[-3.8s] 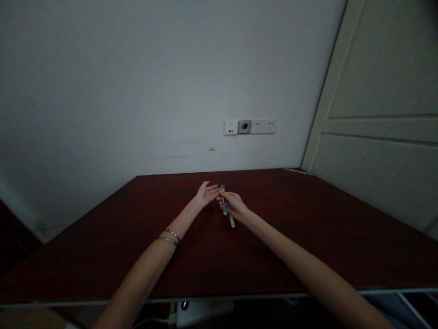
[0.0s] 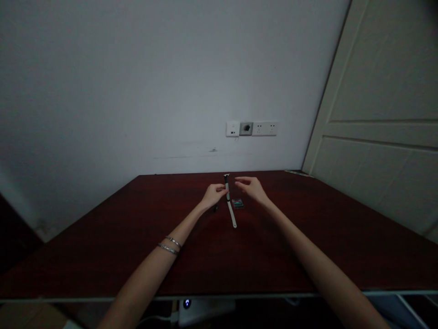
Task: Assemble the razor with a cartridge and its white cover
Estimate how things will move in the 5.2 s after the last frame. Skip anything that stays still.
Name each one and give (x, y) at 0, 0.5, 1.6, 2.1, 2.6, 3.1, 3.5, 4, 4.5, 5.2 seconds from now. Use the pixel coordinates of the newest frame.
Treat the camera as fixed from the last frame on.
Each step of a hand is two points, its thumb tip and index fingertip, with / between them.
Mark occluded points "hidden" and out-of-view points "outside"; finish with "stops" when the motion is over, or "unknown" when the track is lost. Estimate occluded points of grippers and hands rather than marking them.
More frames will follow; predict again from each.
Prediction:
black and silver razor handle: (227, 187) (222, 186) (220, 189) (219, 190) (219, 190) (220, 189) (218, 187) (218, 187) (218, 187) (215, 184)
long flat white stick: (232, 214) (231, 210) (238, 181) (236, 180) (231, 182) (232, 181) (233, 181) (237, 182) (239, 181) (244, 181)
left hand: (228, 191)/(230, 190) (223, 189)/(226, 189) (219, 192)/(222, 190) (219, 193)/(223, 191) (218, 192)/(223, 188) (219, 191)/(224, 187) (217, 190)/(222, 187) (218, 189)/(221, 186) stops
right hand: (235, 184)/(233, 180) (228, 210)/(231, 208) (246, 185)/(239, 177) (246, 184)/(238, 176) (243, 185)/(235, 177) (243, 185)/(235, 177) (244, 184)/(237, 177) (244, 185)/(238, 178) (246, 184)/(240, 177) (251, 184)/(244, 178)

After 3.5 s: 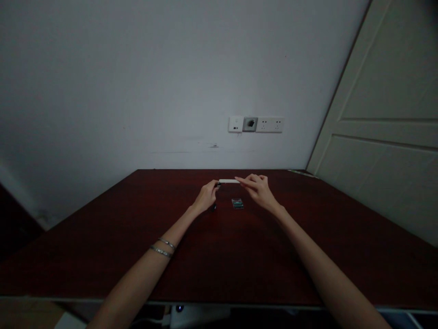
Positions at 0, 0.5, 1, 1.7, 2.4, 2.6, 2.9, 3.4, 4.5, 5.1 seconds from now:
black and silver razor handle: (217, 186) (218, 186) (217, 186) (215, 183) (223, 191) (226, 195) (226, 196) (226, 196) (224, 191) (223, 191)
long flat white stick: (233, 181) (238, 182) (240, 181) (245, 181) (246, 177) (236, 180) (238, 180) (239, 182) (237, 191) (232, 198)
left hand: (216, 189)/(221, 186) (217, 189)/(221, 185) (217, 188)/(222, 185) (215, 186)/(219, 183) (225, 195)/(226, 197) (226, 198)/(228, 201) (226, 200)/(227, 202) (226, 201)/(227, 204) (224, 195)/(227, 196) (223, 195)/(226, 195)
right hand: (245, 184)/(238, 176) (246, 186)/(239, 178) (248, 184)/(241, 177) (252, 185)/(246, 178) (254, 184)/(248, 175) (249, 186)/(240, 177) (250, 186)/(242, 176) (249, 187)/(241, 178) (235, 192)/(235, 195) (231, 197)/(229, 204)

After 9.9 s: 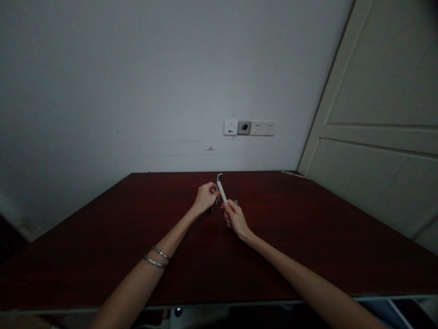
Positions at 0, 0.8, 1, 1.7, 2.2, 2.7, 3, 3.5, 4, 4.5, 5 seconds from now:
long flat white stick: (226, 202) (235, 194) (234, 196) (230, 202) (230, 198) (224, 202) (229, 194) (229, 196) (228, 198) (223, 205) (238, 186)
left hand: (220, 194)/(220, 193) (222, 195)/(222, 193) (225, 197)/(225, 195) (228, 199)/(227, 198) (227, 197)/(226, 196) (220, 194)/(222, 192) (220, 195)/(223, 193) (219, 195)/(223, 192) (217, 193)/(221, 190) (216, 191)/(221, 188) (209, 191)/(215, 187)
right hand: (225, 200)/(225, 206) (233, 194)/(232, 199) (232, 195)/(232, 200) (229, 199)/(229, 205) (228, 200)/(228, 206) (224, 201)/(222, 207) (228, 196)/(226, 202) (227, 196)/(226, 203) (226, 201)/(224, 207) (222, 204)/(219, 210) (240, 184)/(244, 194)

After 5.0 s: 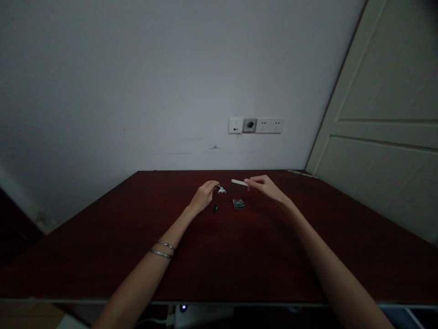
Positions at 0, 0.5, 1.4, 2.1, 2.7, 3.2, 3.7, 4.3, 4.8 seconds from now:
black and silver razor handle: (220, 188) (220, 189) (223, 190) (223, 186) (222, 196) (223, 201) (224, 201) (224, 200) (221, 188)
long flat white stick: (244, 184) (242, 190) (234, 195) (244, 183) (237, 181) (237, 183) (238, 183) (233, 183) (244, 175)
left hand: (214, 189)/(220, 185) (211, 190)/(221, 185) (211, 192)/(222, 186) (221, 191)/(225, 185) (225, 198)/(225, 200) (226, 201)/(225, 205) (228, 202)/(226, 205) (229, 198)/(227, 202) (221, 192)/(223, 192)
right hand: (246, 182)/(250, 192) (243, 191)/(247, 197) (238, 193)/(242, 196) (249, 183)/(250, 186) (239, 183)/(239, 186) (240, 186)/(238, 184) (241, 186)/(238, 184) (238, 185)/(234, 183) (245, 178)/(244, 184)

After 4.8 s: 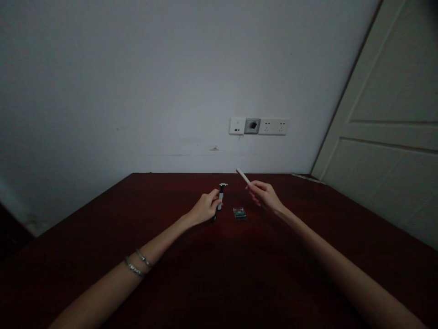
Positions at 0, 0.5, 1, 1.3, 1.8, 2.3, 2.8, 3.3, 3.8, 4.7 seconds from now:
black and silver razor handle: (221, 196) (222, 197) (223, 194) (224, 194) (219, 189) (222, 199) (220, 200) (214, 186) (228, 203) (223, 198)
long flat white stick: (248, 182) (236, 215) (236, 207) (234, 209) (242, 191) (239, 205) (243, 204) (247, 191) (242, 185) (248, 186)
left hand: (222, 200)/(223, 201) (220, 202)/(224, 197) (222, 199)/(226, 193) (223, 199)/(227, 195) (215, 192)/(222, 188) (210, 194)/(221, 191) (208, 194)/(219, 193) (214, 191)/(216, 188) (233, 204)/(230, 206) (228, 200)/(227, 201)
right hand: (249, 186)/(247, 192) (234, 208)/(232, 218) (234, 206)/(232, 215) (232, 206)/(230, 216) (243, 193)/(242, 198) (242, 206)/(243, 211) (244, 206)/(244, 212) (253, 192)/(251, 195) (245, 186)/(243, 190) (250, 188)/(251, 194)

